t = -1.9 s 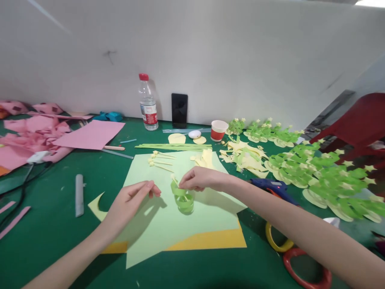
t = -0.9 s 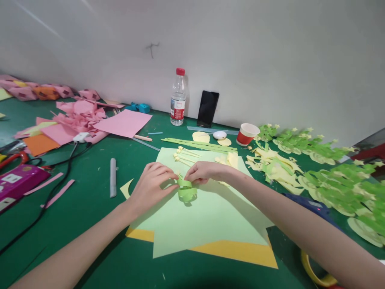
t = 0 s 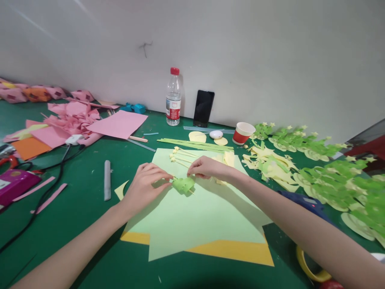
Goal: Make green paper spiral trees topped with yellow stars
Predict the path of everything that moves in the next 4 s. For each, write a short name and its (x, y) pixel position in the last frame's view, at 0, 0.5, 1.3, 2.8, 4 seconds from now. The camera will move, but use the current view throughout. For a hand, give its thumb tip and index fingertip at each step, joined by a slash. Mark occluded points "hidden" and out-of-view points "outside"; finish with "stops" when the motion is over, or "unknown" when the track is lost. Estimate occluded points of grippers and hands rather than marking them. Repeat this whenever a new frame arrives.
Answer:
green paper spiral with a yellow star stick: (183, 185) (181, 186) (177, 188) (174, 176) (179, 172)
right hand: (185, 172)/(190, 178) (200, 165)/(199, 170) (179, 193)/(175, 185) (176, 176)/(179, 177) (182, 169)/(176, 172)

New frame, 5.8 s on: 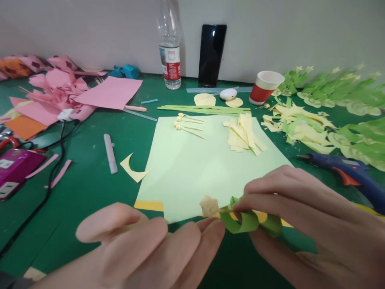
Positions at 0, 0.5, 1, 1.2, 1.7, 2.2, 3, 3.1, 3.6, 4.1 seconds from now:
green paper spiral with a yellow star stick: (244, 217) (245, 209) (257, 186) (215, 151) (178, 142) (182, 144) (188, 139) stops
right hand: (245, 213)/(238, 219) (255, 201)/(244, 206) (258, 178)/(251, 184) (214, 150)/(211, 155) (185, 140)/(181, 140) (187, 151)/(181, 135) outside/(384, 200) outside outside (353, 191)/(351, 179)

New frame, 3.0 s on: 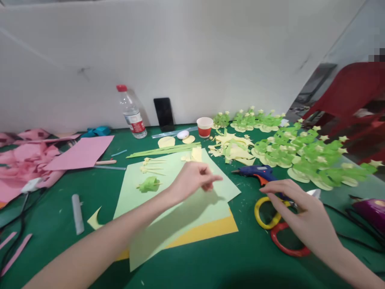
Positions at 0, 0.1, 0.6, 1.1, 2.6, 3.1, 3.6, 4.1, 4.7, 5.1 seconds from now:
left hand: (222, 175)/(210, 185) (231, 151)/(225, 164) (239, 135)/(236, 133) (239, 137)/(236, 136) (223, 111)/(221, 110) (224, 112)/(222, 112) (224, 112)/(221, 112) (227, 113)/(226, 109) (233, 112)/(231, 112) (234, 112)/(232, 111)
right hand: (267, 194)/(261, 195) (272, 190)/(265, 192) (288, 180)/(280, 177) (271, 190)/(269, 181) (275, 196)/(263, 188) stops

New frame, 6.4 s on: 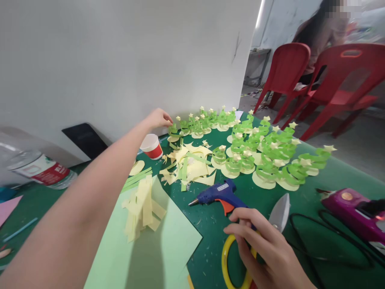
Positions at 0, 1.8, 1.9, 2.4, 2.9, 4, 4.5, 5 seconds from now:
blue hot glue gun: (220, 195) (229, 227) (188, 277) outside outside hidden outside (151, 280)
scissors with red and yellow handles: (260, 242) (260, 242) (260, 242) (266, 250) (269, 252) (305, 193) (289, 150) (228, 130)
right hand: (240, 239)/(226, 236) (247, 281)/(252, 284) outside outside/(239, 276) (268, 282)/outside (292, 204)/(308, 211) unknown

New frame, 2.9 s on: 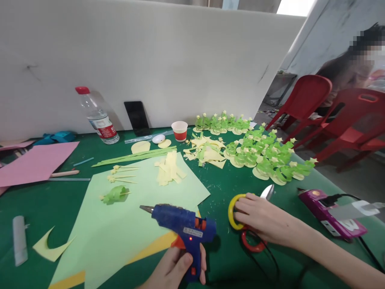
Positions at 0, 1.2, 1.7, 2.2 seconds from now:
blue hot glue gun: (185, 229) hidden (185, 197) (184, 195)
scissors with red and yellow handles: (251, 217) (284, 170) (279, 140) (249, 122)
right hand: (248, 217)/(243, 226) (272, 156)/(278, 158) (326, 87)/(291, 104) (278, 61)/(244, 81)

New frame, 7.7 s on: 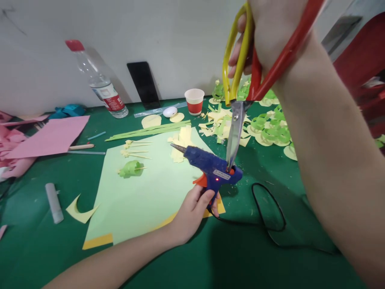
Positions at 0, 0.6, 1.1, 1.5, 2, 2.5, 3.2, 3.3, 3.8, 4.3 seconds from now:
blue hot glue gun: (212, 169) (214, 169) (205, 163) (203, 161) (203, 163) (204, 162) (208, 167) (210, 168) (215, 172) (216, 172)
scissors with red and yellow handles: hidden (214, 81) (203, 70) (210, 62) (219, 62) (225, 60) (219, 68) (213, 72) (197, 94) (188, 100)
left hand: (214, 187)/(216, 200) (217, 188)/(217, 202) (211, 183)/(215, 193) (207, 180)/(213, 191) (207, 181)/(212, 189) (208, 181)/(213, 190) (209, 186)/(214, 197) (211, 187)/(215, 197) (213, 190)/(212, 204) (214, 190)/(216, 202)

